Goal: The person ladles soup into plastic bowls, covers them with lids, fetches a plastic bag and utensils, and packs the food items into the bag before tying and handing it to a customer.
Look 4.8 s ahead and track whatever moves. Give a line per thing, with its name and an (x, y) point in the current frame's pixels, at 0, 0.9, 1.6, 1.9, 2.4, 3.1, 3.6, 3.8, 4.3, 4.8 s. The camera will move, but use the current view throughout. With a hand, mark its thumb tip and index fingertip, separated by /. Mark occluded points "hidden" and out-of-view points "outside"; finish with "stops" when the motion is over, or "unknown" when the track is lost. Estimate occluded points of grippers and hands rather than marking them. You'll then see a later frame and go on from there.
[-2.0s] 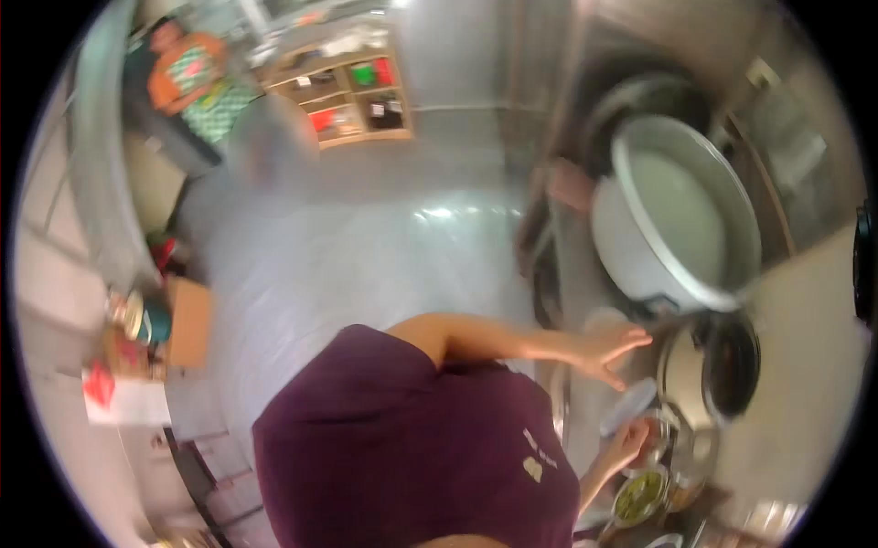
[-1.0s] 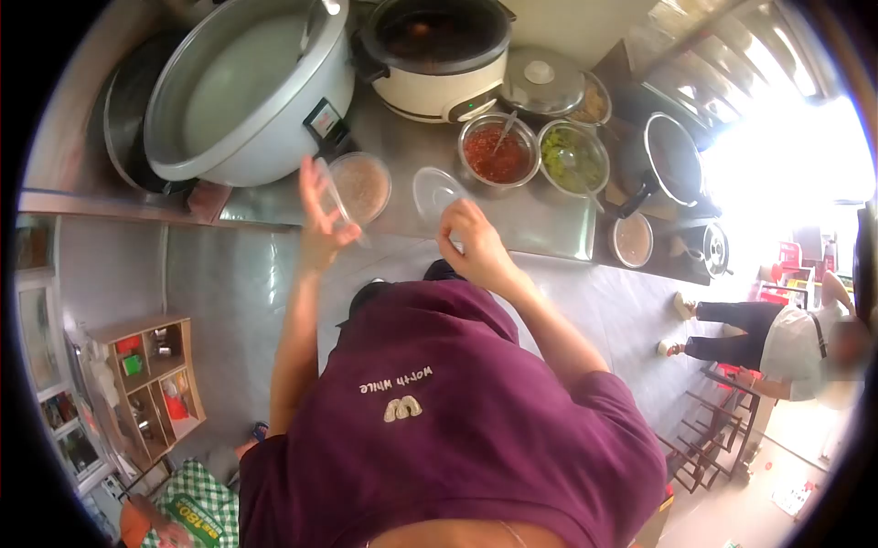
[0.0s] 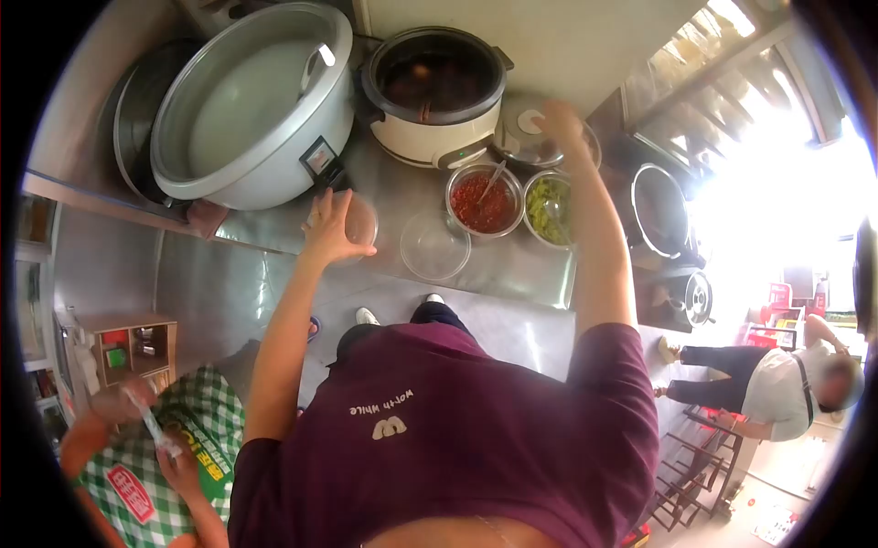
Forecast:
clear plastic lid: (347, 224) (348, 223) (358, 223) (353, 223) (352, 223) (352, 224) (351, 224) (342, 234) (330, 253) (320, 257)
metal cooker lid with white knob: (535, 130) (523, 71) (463, 74) (443, 67) (437, 80) stops
right hand: (540, 117)/(547, 104) (531, 46)/(539, 34) (438, 62)/(451, 51) (435, 48)/(447, 40) (421, 15)/(440, 6) (377, 216)/(378, 224) (379, 221)/(382, 224) (370, 243)/(371, 249) (355, 241)/(359, 241) (342, 237)/(344, 241)

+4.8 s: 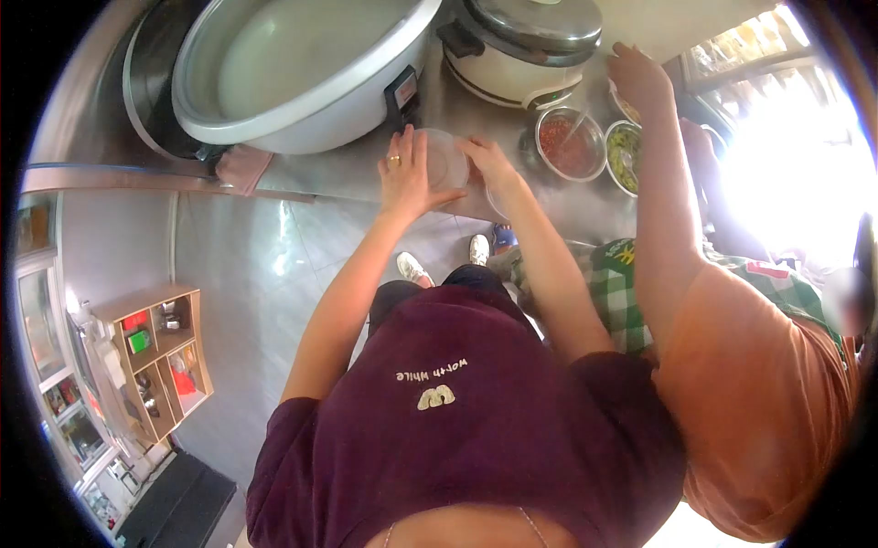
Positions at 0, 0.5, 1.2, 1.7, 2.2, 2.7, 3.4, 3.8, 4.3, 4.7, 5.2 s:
clear plastic lid: (435, 162) (435, 161) (429, 168) (428, 167) (429, 167) (430, 166) (433, 165) (432, 166) (434, 166) (439, 166) (458, 247)
plastic bowl of soup: (435, 164) (435, 164) (435, 164) (435, 164) (435, 164) (435, 164) (435, 164) (435, 164) (434, 174) (430, 177) (442, 231)
left hand: (457, 194)/(422, 132) (460, 194)/(422, 132) (405, 135)/(398, 143) (405, 130)/(405, 142) (401, 134)/(399, 141) (402, 185)/(398, 187) (416, 191)/(400, 183) (413, 190)/(398, 182) (397, 142)/(399, 150) (403, 134)/(412, 140) (442, 211)/(450, 202)
right hand: (457, 143)/(455, 148) (443, 133)/(444, 135) (440, 131)/(439, 132) (440, 129)/(440, 133) (464, 144)/(461, 149) (463, 177)/(462, 168) (455, 191)/(466, 168) (448, 197)/(465, 170) (467, 180)/(469, 175) (475, 180)/(465, 175) (496, 280)/(482, 262)

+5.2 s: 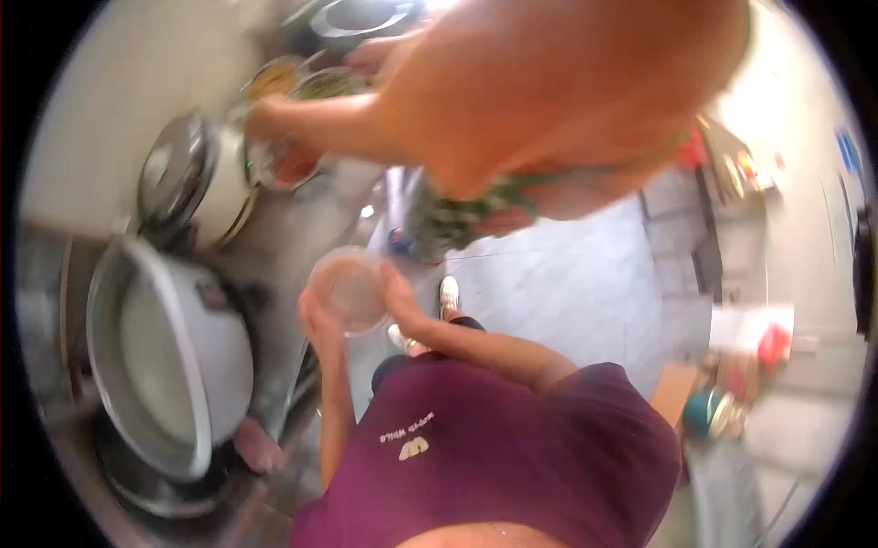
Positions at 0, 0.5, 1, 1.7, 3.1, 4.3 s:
clear plastic lid: (350, 289) (535, 321) (654, 296) (722, 187) (709, 128) hidden
plastic bowl of soup: (350, 292) (539, 325) (657, 298) (724, 188) (711, 128) hidden
left hand: (313, 296)/(312, 284) (503, 304)/(505, 298) (660, 263)/(652, 274) (726, 163)/(716, 174) (707, 118)/(704, 121) (621, 152)/(618, 155)
right hand: (385, 264)/(371, 269) (577, 314)/(555, 309) (676, 296)/(657, 292) (740, 195)/(726, 190) (716, 126)/(710, 128) (652, 95)/(649, 92)

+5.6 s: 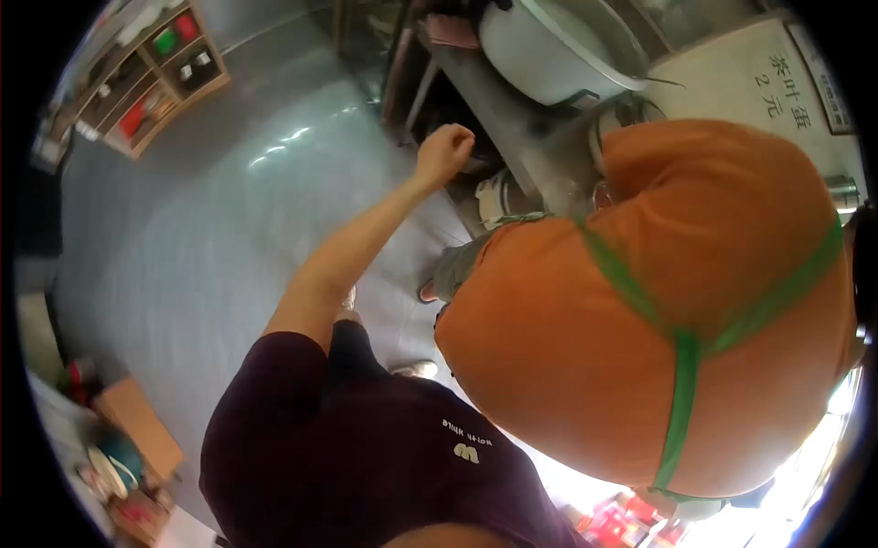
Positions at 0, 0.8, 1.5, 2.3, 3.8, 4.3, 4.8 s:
clear plastic lid: hidden (501, 118) (575, 505) (624, 354) (607, 328) stops
left hand: (471, 141)/(469, 137) (477, 128)/(479, 120) (585, 495)/(593, 490) (626, 343)/(626, 336) (607, 314)/(603, 312) stops
right hand: (474, 415)/(475, 419) (429, 455)/(426, 455) (579, 516)/(579, 507) (632, 363)/(629, 359) (622, 320)/(617, 320) (619, 323)/(615, 323) (618, 333)/(612, 332)

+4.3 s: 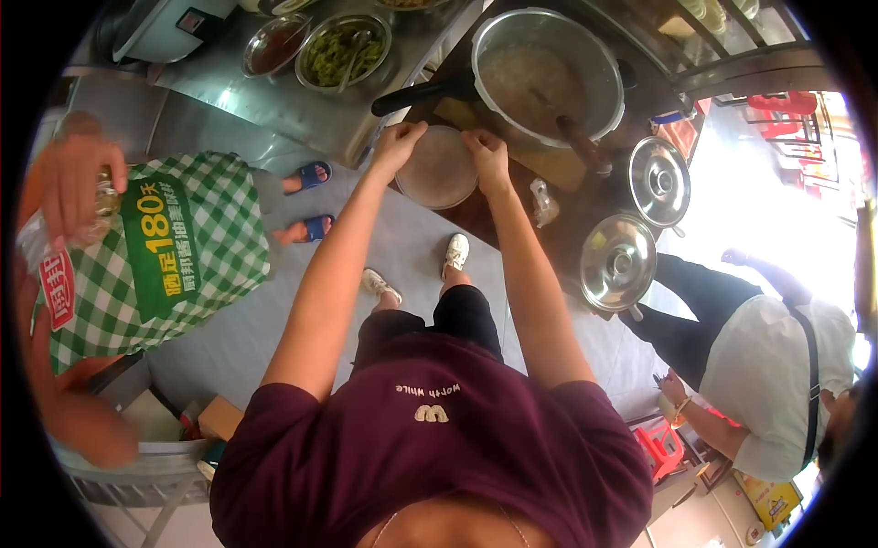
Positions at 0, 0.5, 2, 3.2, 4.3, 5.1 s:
clear plastic lid: (436, 167) (442, 167) (447, 169) (448, 193) (384, 476) outside
plastic bowl of soup: (436, 170) (436, 170) (436, 170) (444, 203) (376, 487) outside
left hand: (425, 124)/(422, 135) (419, 134)/(414, 143) (414, 176)/(414, 181) (411, 173)/(418, 167) (402, 484)/(417, 477) outside
right hand: (466, 133)/(461, 138) (480, 154)/(478, 159) (485, 180)/(476, 191) (488, 201)/(475, 192) (381, 507)/(390, 489) outside/(405, 547)

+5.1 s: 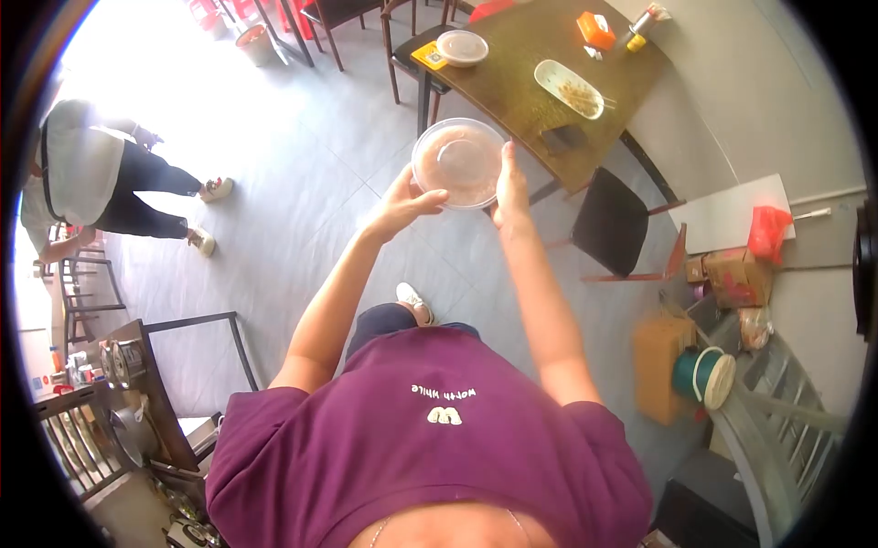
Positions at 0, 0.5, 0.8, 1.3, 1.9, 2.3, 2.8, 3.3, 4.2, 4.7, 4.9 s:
clear plastic lid: (461, 163) (479, 62) (470, 31) (466, 38) (467, 35) hidden hidden hidden hidden hidden hidden
plastic bowl of soup: (461, 167) (480, 65) (471, 33) (467, 40) (468, 37) hidden hidden hidden hidden hidden hidden
left hand: (446, 191)/(437, 161) (467, 64)/(456, 62) (457, 31)/(450, 30) (453, 36)/(445, 37) (437, 74)/(432, 79) (436, 290)/(435, 293) (474, 498)/(471, 490) (547, 535)/(547, 531) outside outside outside
right hand: (511, 144)/(489, 150) (515, 50)/(496, 63) (494, 14)/(485, 28) (488, 22)/(479, 34) (509, 11)/(508, 11) (441, 35)/(438, 13) outside outside outside outside outside

